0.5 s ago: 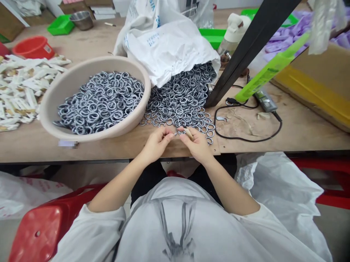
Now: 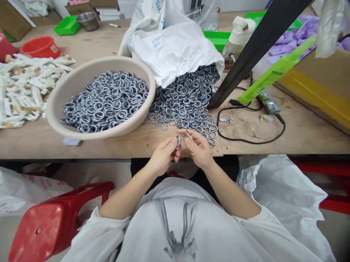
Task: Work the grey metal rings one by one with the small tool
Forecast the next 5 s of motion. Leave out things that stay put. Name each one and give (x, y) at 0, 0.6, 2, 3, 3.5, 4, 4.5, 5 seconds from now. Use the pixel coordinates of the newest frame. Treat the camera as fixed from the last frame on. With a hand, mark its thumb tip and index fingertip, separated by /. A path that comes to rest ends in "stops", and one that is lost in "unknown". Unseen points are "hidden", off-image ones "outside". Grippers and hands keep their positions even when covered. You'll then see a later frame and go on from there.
small knife with cream handle: (189, 135) (183, 144) (180, 139) (173, 124) (174, 134) (172, 150) (167, 145) (160, 123)
grey metal ring: (179, 140) (174, 142) (170, 147) (163, 149) (163, 152) (162, 156) (156, 156) (143, 158)
grey metal ring: hidden hidden hidden hidden (166, 142) (167, 143) (160, 143) (144, 145)
left hand: (181, 138)/(179, 149) (176, 138)/(174, 149) (170, 138)/(171, 153) (164, 143)/(166, 148) (168, 140)/(168, 148) (166, 137)/(164, 154) (162, 140)/(159, 157) (147, 145)/(151, 143)
right hand: (181, 141)/(178, 137) (180, 147)/(181, 149) (169, 143)/(170, 144) (172, 125)/(175, 125) (167, 138)/(168, 143) (168, 152)/(175, 156) (166, 140)/(176, 149) (160, 125)/(161, 122)

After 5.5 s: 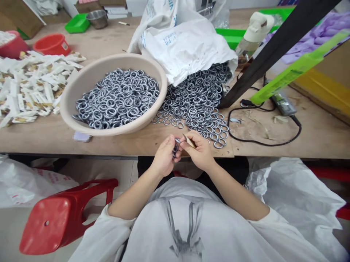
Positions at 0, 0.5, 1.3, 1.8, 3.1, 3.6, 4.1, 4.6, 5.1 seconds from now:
small knife with cream handle: (189, 141) (189, 145) (189, 129) (184, 135) (177, 125) (184, 131) (189, 145) (183, 149) (194, 134)
grey metal ring: (177, 142) (182, 143) (176, 150) hidden hidden hidden hidden hidden hidden
grey metal ring: hidden hidden hidden (179, 142) (171, 146) hidden hidden hidden hidden
left hand: (176, 133)/(179, 141) (182, 138)/(179, 149) (177, 142)/(175, 154) (176, 140)/(174, 141) (176, 145)/(177, 149) (172, 134)/(175, 140) (174, 134)/(175, 146) (177, 131)/(175, 146) (134, 91)/(128, 87)
right hand: (180, 143)/(179, 142) (179, 148)/(182, 144) (183, 131)/(187, 135) (178, 137)/(184, 144) (176, 128)/(178, 126) (178, 132)/(177, 140) (181, 146)/(182, 144) (179, 152)/(184, 155) (192, 135)/(193, 143)

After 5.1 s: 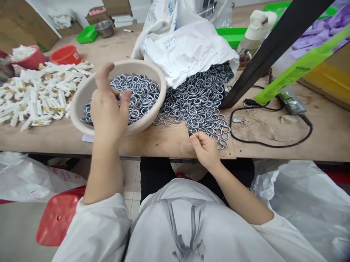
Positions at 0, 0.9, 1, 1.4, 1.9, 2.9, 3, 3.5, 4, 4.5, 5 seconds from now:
small knife with cream handle: (192, 135) (209, 139) (209, 138) (210, 138) (196, 132) (191, 135) (185, 144) (192, 138) (184, 149) (193, 135) (179, 141)
grey metal ring: hidden hidden hidden (179, 129) (181, 135) (177, 144) (177, 145) (175, 143) (175, 142) (176, 147) (168, 141)
left hand: (133, 96)/(127, 92) (188, 112)/(177, 100) (187, 114)/(179, 103) (178, 125)/(176, 121) (185, 134)/(183, 134) (180, 139)/(181, 143) (180, 139)/(180, 142) (179, 139)/(181, 143) (178, 140)/(176, 138) (179, 142)/(176, 142) (174, 141)/(169, 141)
right hand: (191, 137)/(192, 144) (206, 139)/(205, 144) (207, 139)/(206, 144) (207, 139)/(206, 144) (184, 131)/(185, 133) (182, 137)/(183, 140) (181, 144)/(183, 147) (188, 139)/(192, 148) (180, 151)/(186, 156) (191, 136)/(194, 145) (168, 145)/(170, 141)

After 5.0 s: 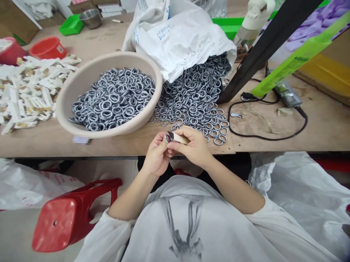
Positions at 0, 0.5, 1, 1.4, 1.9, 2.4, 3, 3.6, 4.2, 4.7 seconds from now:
small knife with cream handle: (178, 138) (188, 131) (190, 134) (187, 142) (190, 140) (186, 144) (173, 144) (162, 144) (182, 128) (186, 127)
grey metal ring: (167, 139) (161, 135) hidden hidden hidden hidden hidden hidden hidden hidden
grey metal ring: hidden hidden (182, 133) (180, 136) (182, 138) (180, 139) (183, 146) hidden hidden (167, 138)
left hand: (173, 138)/(168, 138) (163, 135)/(163, 131) (173, 134)/(173, 138) (179, 134)/(179, 134) (184, 136)/(182, 145) (180, 133)/(177, 146) (180, 139)/(177, 153) (158, 128)/(163, 137) (181, 144)/(176, 142) (172, 136)/(171, 130)
right hand: (166, 143)/(169, 138) (184, 131)/(187, 132) (183, 136)/(182, 138) (179, 141)/(180, 137) (180, 139)/(180, 137) (181, 147)/(187, 151) (184, 137)/(181, 138) (160, 143)/(158, 136) (178, 130)/(176, 125) (175, 129)/(175, 127)

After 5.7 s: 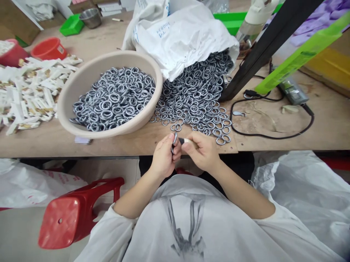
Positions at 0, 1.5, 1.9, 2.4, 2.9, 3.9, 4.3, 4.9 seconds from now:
small knife with cream handle: (186, 141) (187, 133) (190, 134) (183, 146) (193, 126) (182, 134) (184, 135) (180, 146)
grey metal ring: hidden (181, 146) (180, 146) (176, 138) (179, 148) hidden hidden hidden
left hand: (176, 132)/(175, 146) (180, 137)/(180, 149) (182, 139)/(181, 155) (177, 134)/(173, 151) (178, 141)/(173, 157) (173, 134)/(177, 145) (180, 137)/(178, 149) (178, 136)/(173, 148)
right hand: (182, 141)/(185, 146) (178, 133)/(179, 137) (181, 139)/(178, 136) (179, 149)/(186, 152) (186, 127)/(193, 137) (172, 134)/(174, 140) (179, 138)/(177, 140) (176, 149)/(183, 153)

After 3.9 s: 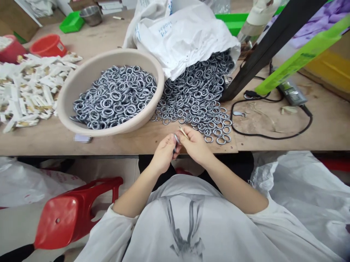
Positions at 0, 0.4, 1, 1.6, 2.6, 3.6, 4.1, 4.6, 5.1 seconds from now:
small knife with cream handle: (184, 133) (187, 134) (182, 145) (182, 120) (195, 131) (169, 125) (187, 131) (188, 139) (182, 139)
grey metal ring: (177, 138) (177, 138) (177, 138) (169, 137) hidden hidden hidden hidden hidden
left hand: (176, 133)/(178, 144) (183, 136)/(180, 148) (180, 135)/(175, 147) (169, 141)/(170, 142) (180, 134)/(181, 151) (124, 100)/(124, 95) (175, 134)/(182, 147) (179, 131)/(176, 145) (181, 136)/(176, 149)
right hand: (174, 133)/(175, 139) (181, 137)/(179, 138) (178, 147)/(185, 152) (183, 122)/(184, 121) (187, 131)/(185, 137) (167, 129)/(168, 123) (180, 131)/(180, 138) (180, 140)/(184, 143) (181, 136)/(189, 146)

